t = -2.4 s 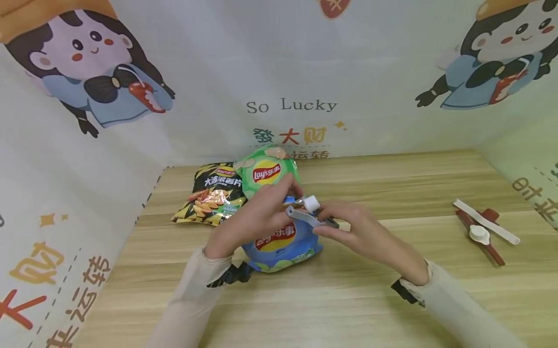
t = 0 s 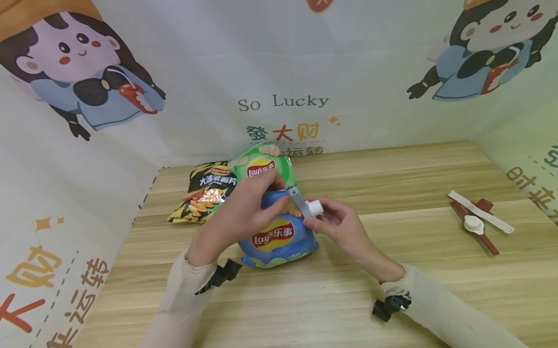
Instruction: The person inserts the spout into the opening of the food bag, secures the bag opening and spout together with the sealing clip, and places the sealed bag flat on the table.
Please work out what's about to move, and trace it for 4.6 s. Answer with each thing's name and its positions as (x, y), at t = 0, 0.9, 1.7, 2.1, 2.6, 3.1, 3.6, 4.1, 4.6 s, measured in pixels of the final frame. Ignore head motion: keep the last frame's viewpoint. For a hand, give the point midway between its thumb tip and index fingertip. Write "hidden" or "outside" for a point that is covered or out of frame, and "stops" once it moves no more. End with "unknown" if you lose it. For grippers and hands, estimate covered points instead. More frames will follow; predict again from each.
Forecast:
grey sealing clip: (300, 204) (300, 206) (300, 211) (303, 215) stops
left hand: (280, 195) (287, 190) (287, 198) (292, 202) stops

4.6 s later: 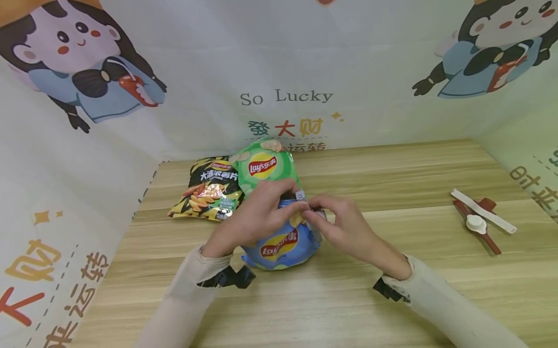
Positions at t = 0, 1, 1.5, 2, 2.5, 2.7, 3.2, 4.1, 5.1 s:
blue Lay's chip bag: (282, 238) (288, 229) (296, 227) (314, 227) (342, 206) (349, 197) (365, 172) (381, 165) (382, 169)
grey sealing clip: (308, 215) (316, 204) (329, 206) (346, 207) (377, 190) (382, 179) (395, 153) (406, 146) (400, 156)
white capped spout: hidden (328, 209) (339, 208) (354, 200) (385, 185) (391, 176) (403, 148) (411, 140) (403, 152)
left hand: (296, 203) (273, 191) (270, 208) (285, 206) (308, 222) (313, 216) (330, 193) (355, 192) (345, 178)
right hand: (293, 210) (304, 213) (317, 221) (322, 233) (350, 217) (356, 207) (371, 179) (387, 170) (396, 161)

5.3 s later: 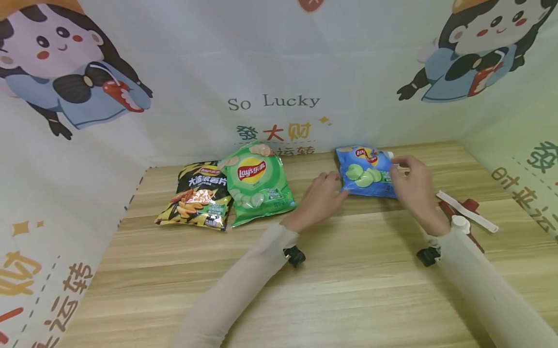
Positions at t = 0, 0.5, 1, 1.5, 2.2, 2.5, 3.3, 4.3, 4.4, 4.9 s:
green Lay's chip bag: (257, 183) (257, 183) (257, 183) (257, 183) (258, 186) (263, 190) (268, 188) (285, 190) (290, 194) (308, 214)
left hand: (332, 184) (307, 189) (269, 192) (240, 184) (230, 182) (236, 187) (240, 185) (255, 191) (259, 196) (274, 214)
right hand: (377, 164) (341, 167) (311, 172) (290, 185) (287, 191) (290, 198) (293, 199) (311, 204) (315, 208) (328, 225)

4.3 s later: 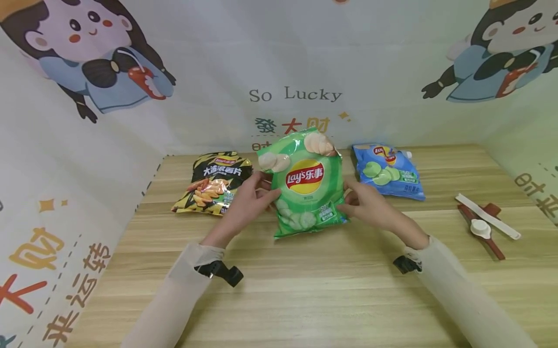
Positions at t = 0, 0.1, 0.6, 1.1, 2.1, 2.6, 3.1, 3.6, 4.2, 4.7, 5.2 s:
green Lay's chip bag: (305, 184) (310, 187) (327, 208) (328, 216) (332, 222) stops
dark red sealing clip: (482, 235) (482, 235) (482, 235) (482, 235) (482, 235) (482, 235) (493, 222) (478, 229) (415, 231) (357, 210) (341, 196)
white capped spout: (480, 228) (480, 228) (480, 228) (480, 228) (480, 228) (477, 225) (473, 222) (446, 220) (398, 220) (361, 206) (349, 198)
left hand: (272, 184) (275, 189) (290, 208) (292, 212) (287, 203) (302, 201) (324, 206) (339, 209) (337, 204) (321, 202) (314, 189)
right hand: (327, 200) (331, 204) (344, 222) (346, 229) (400, 215) (454, 219) (449, 222) (419, 218) (376, 218) (344, 206) (328, 201)

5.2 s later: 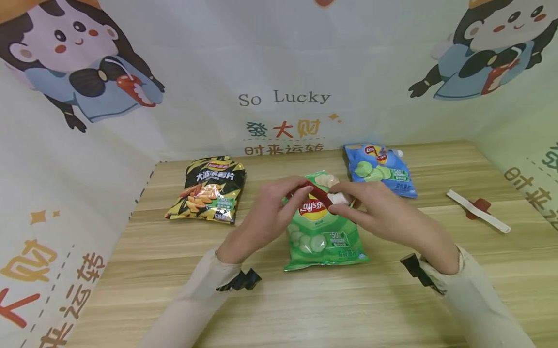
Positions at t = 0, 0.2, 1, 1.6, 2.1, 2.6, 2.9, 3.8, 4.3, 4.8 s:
dark red sealing clip: (325, 198) (325, 201) (325, 208) (324, 203) (322, 199) (319, 187) (325, 197) (322, 185) (321, 184) (324, 195)
white capped spout: (338, 199) (339, 202) (342, 208) (340, 206) (336, 199) (333, 188) (338, 194) (338, 184) (335, 188) (336, 192)
left hand: (304, 191) (304, 197) (300, 204) (300, 197) (297, 190) (298, 182) (299, 187) stops
right hand: (319, 203) (322, 206) (323, 210) (321, 206) (317, 202) (318, 192) (324, 194) (323, 184) (322, 191) (324, 191)

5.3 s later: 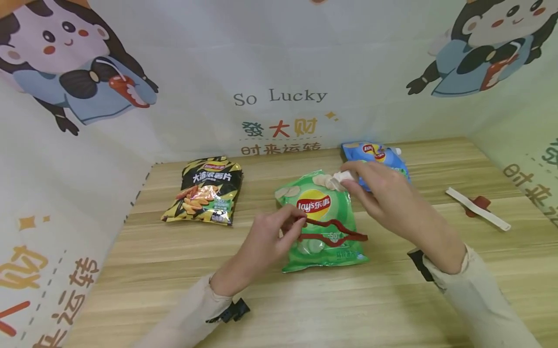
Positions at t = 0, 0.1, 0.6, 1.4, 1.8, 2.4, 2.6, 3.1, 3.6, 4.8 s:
green Lay's chip bag: (320, 219) (320, 219) (320, 219) (320, 219) (320, 219) (320, 219) (320, 219) (320, 219) (321, 220) (313, 205)
dark red sealing clip: (331, 233) (330, 245) (326, 281) (323, 293) stops
white capped spout: (344, 179) (345, 176) (346, 173) (347, 179) (348, 177) (352, 176) (354, 174) (352, 176) (351, 178) (358, 167)
left hand: (298, 218) (298, 228) (297, 260) (287, 277) (286, 271) (286, 215) (290, 200) (296, 180) (296, 180) (294, 167)
right hand: (330, 179) (333, 176) (333, 171) (332, 177) (335, 176) (337, 173) (340, 172) (339, 173) (338, 175) (347, 164)

